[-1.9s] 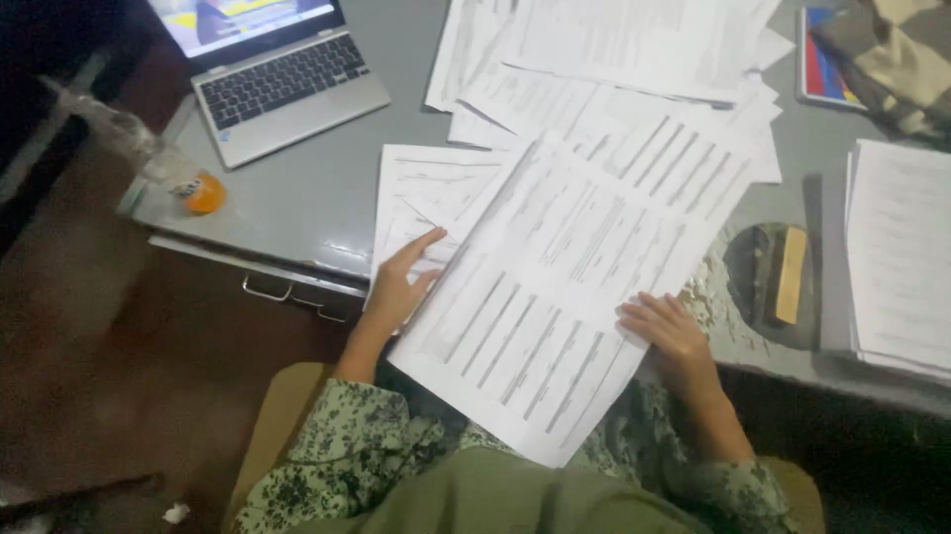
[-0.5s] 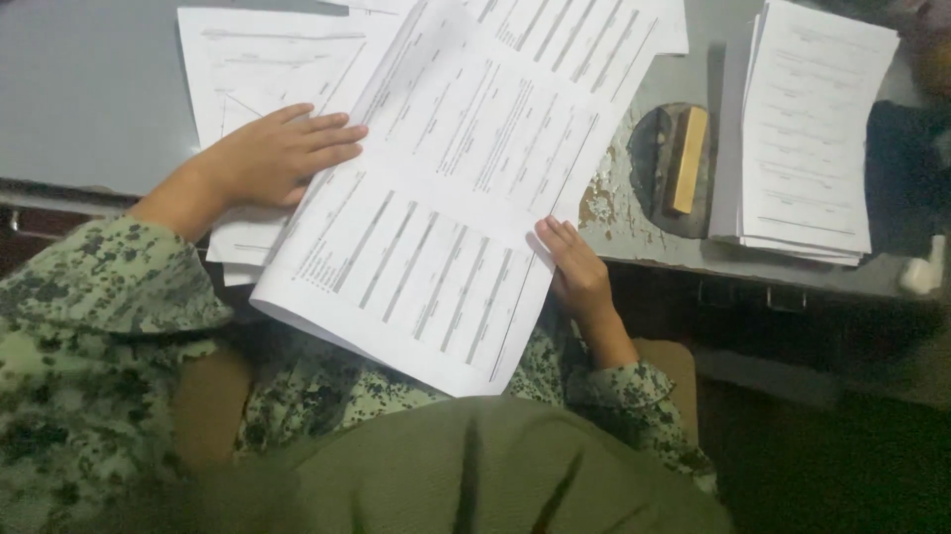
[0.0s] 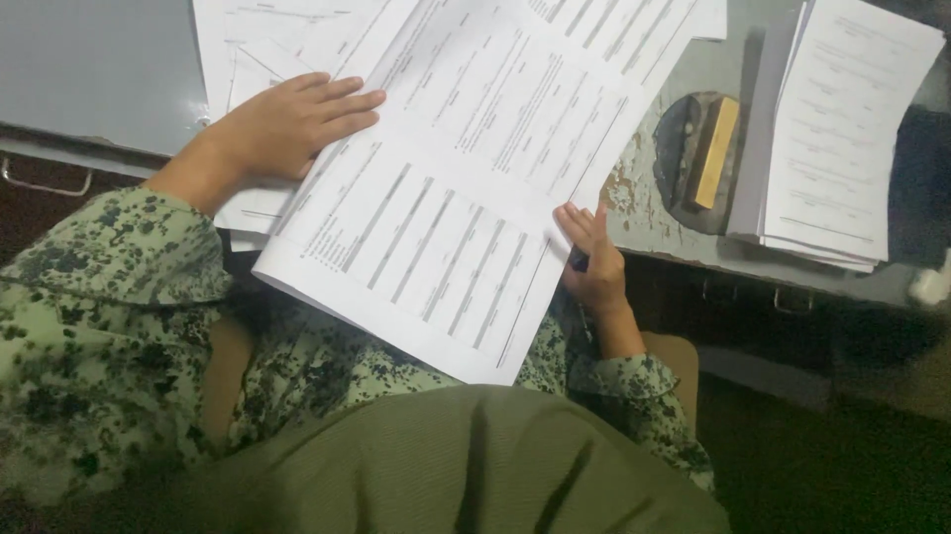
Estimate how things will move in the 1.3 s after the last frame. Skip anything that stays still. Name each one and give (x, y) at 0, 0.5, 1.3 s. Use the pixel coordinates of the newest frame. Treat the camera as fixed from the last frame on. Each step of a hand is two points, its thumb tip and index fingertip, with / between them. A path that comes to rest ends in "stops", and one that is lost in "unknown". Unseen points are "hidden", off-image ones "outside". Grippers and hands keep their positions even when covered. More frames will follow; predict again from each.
set of printed form sheets with gray bars: (453, 171) (456, 166) (473, 162)
left hand: (339, 158)/(377, 118) (350, 164)/(377, 118) (351, 126)/(365, 117)
right hand: (549, 246)/(602, 210) (552, 240)/(558, 215) (562, 241)/(557, 224)

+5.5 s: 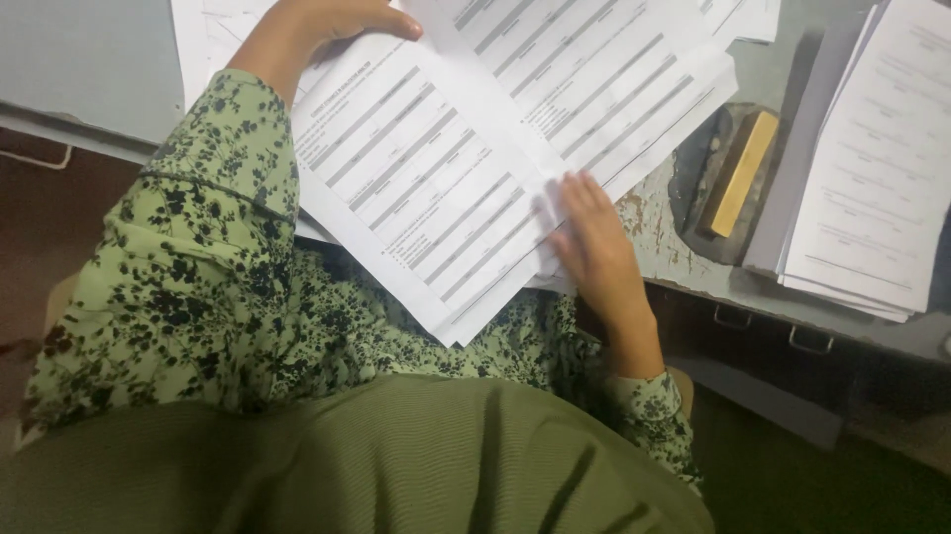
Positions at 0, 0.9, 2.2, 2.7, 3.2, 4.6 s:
set of printed form sheets with gray bars: (493, 122) (488, 108) (474, 107) (475, 104) (479, 113) (488, 106)
right hand: (544, 237)/(545, 200) (520, 264)/(535, 204) (509, 271)/(509, 223) (551, 226)/(535, 208) (550, 229)/(540, 220) (511, 242)/(497, 230)

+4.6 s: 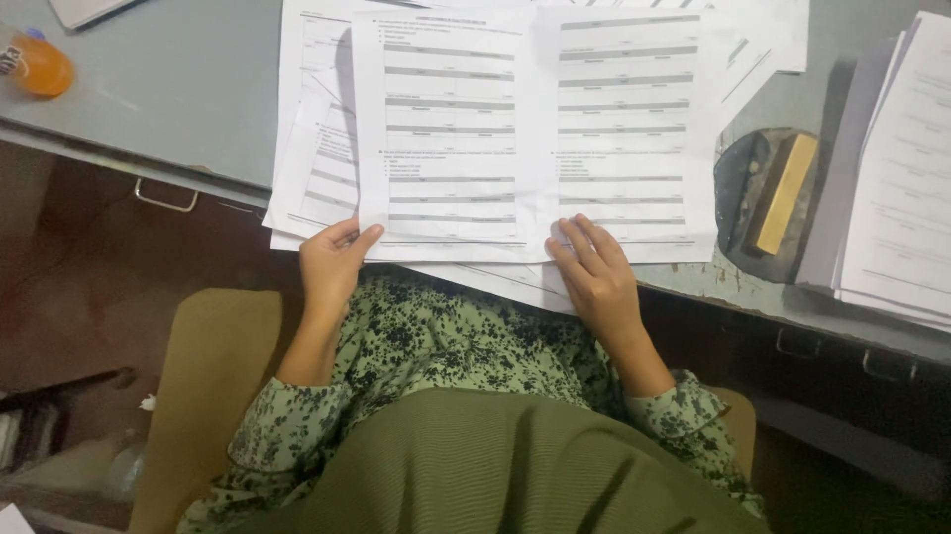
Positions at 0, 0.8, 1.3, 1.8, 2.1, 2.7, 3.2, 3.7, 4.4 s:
left hand: (379, 227)/(365, 221) (385, 226)/(366, 219) (386, 225)/(364, 214) (405, 248)/(400, 248) (412, 246)/(420, 257) (441, 271)/(421, 254) (426, 260)/(432, 257) (427, 255)/(437, 257) (428, 258)/(437, 242)
right hand: (559, 253)/(546, 241) (563, 249)/(553, 238) (552, 253)/(553, 237) (532, 260)/(510, 232) (509, 260)/(507, 238) (516, 238)/(513, 234) (525, 234)/(519, 225) (525, 236)/(519, 227) (503, 254)/(510, 227)

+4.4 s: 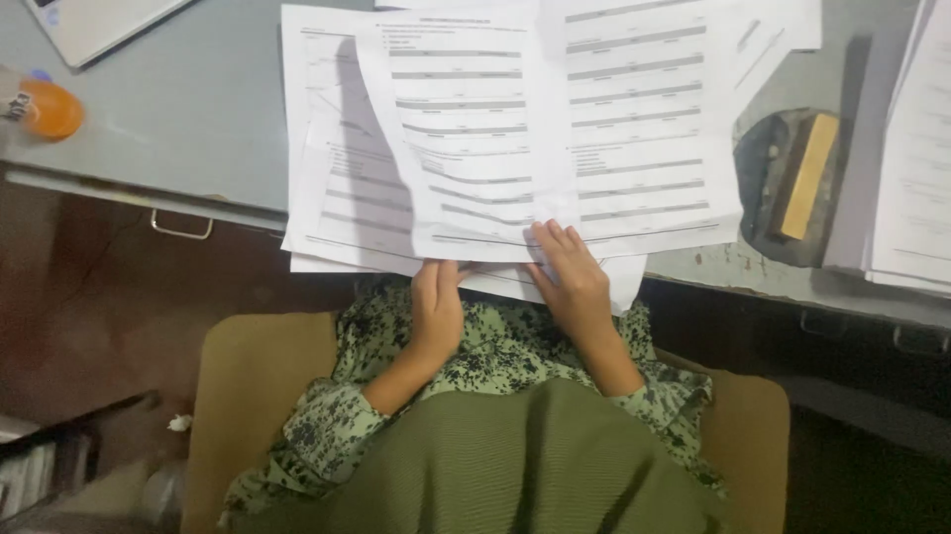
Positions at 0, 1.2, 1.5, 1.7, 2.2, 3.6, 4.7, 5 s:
set of printed form sheets with gray bars: (550, 126) (536, 110) (534, 111) (534, 112) (532, 112) (534, 132) (546, 126) (545, 134)
left hand: (449, 269)/(455, 252) (577, 241)/(561, 200) (586, 242)/(565, 197) (590, 243)/(568, 197) (586, 242)/(562, 194) (528, 246)/(527, 294) (509, 258)/(507, 251) (510, 258)/(513, 260)
right hand: (525, 261)/(531, 234) (605, 251)/(611, 229) (600, 249)/(590, 245) (597, 248)/(584, 250) (593, 247)/(577, 264) (590, 251)/(582, 234) (546, 258)/(532, 232) (549, 259)/(538, 232)

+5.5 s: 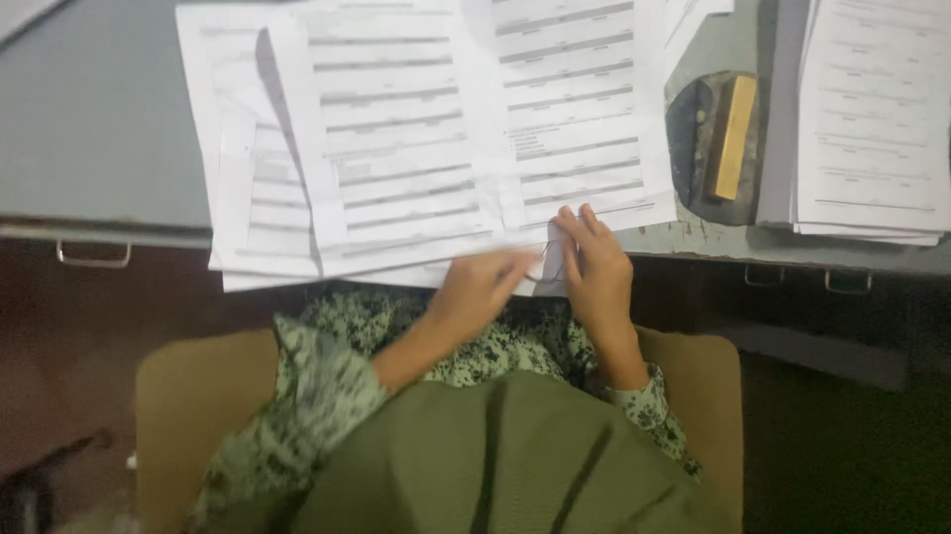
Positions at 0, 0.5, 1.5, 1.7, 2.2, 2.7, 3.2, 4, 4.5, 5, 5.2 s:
set of printed form sheets with gray bars: (478, 126) (478, 125) (489, 126) (485, 127) (479, 125) (480, 124) (491, 128) (499, 127) (493, 125) (490, 140) (500, 167)
right hand: (564, 241)/(553, 221) (637, 227)/(682, 197) (651, 218)/(641, 171) (574, 229)/(559, 176) (615, 207)/(679, 198) (590, 198)/(662, 175) (487, 228)/(495, 182) (562, 213)/(679, 214) (481, 261)/(495, 210) (485, 265)/(485, 221) (515, 256)/(502, 230)

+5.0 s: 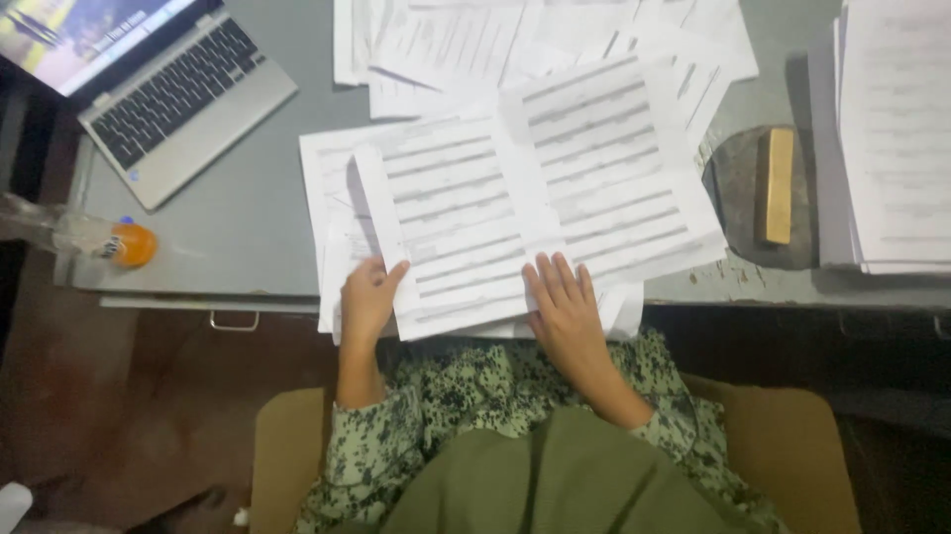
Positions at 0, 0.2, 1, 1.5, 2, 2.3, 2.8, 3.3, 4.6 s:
set of printed form sheets with gray bars: (528, 200) (534, 221) (521, 270) (531, 261) (524, 213) (513, 229) (507, 237) (528, 188) (575, 220)
left hand: (411, 265)/(388, 264) (438, 308)/(434, 307) (451, 220)/(435, 209) (453, 221)/(441, 213) (410, 197)/(402, 197) (405, 224)/(400, 223) (388, 230)/(397, 231) (335, 189)/(338, 173) (484, 215)/(477, 207)
right hand: (530, 309)/(526, 269) (558, 299)/(542, 276) (591, 326)/(576, 322) (631, 297)/(619, 312) (650, 246)/(660, 237) (639, 242)/(645, 236) (636, 258)/(645, 252) (639, 214)/(651, 209) (474, 280)/(490, 236)

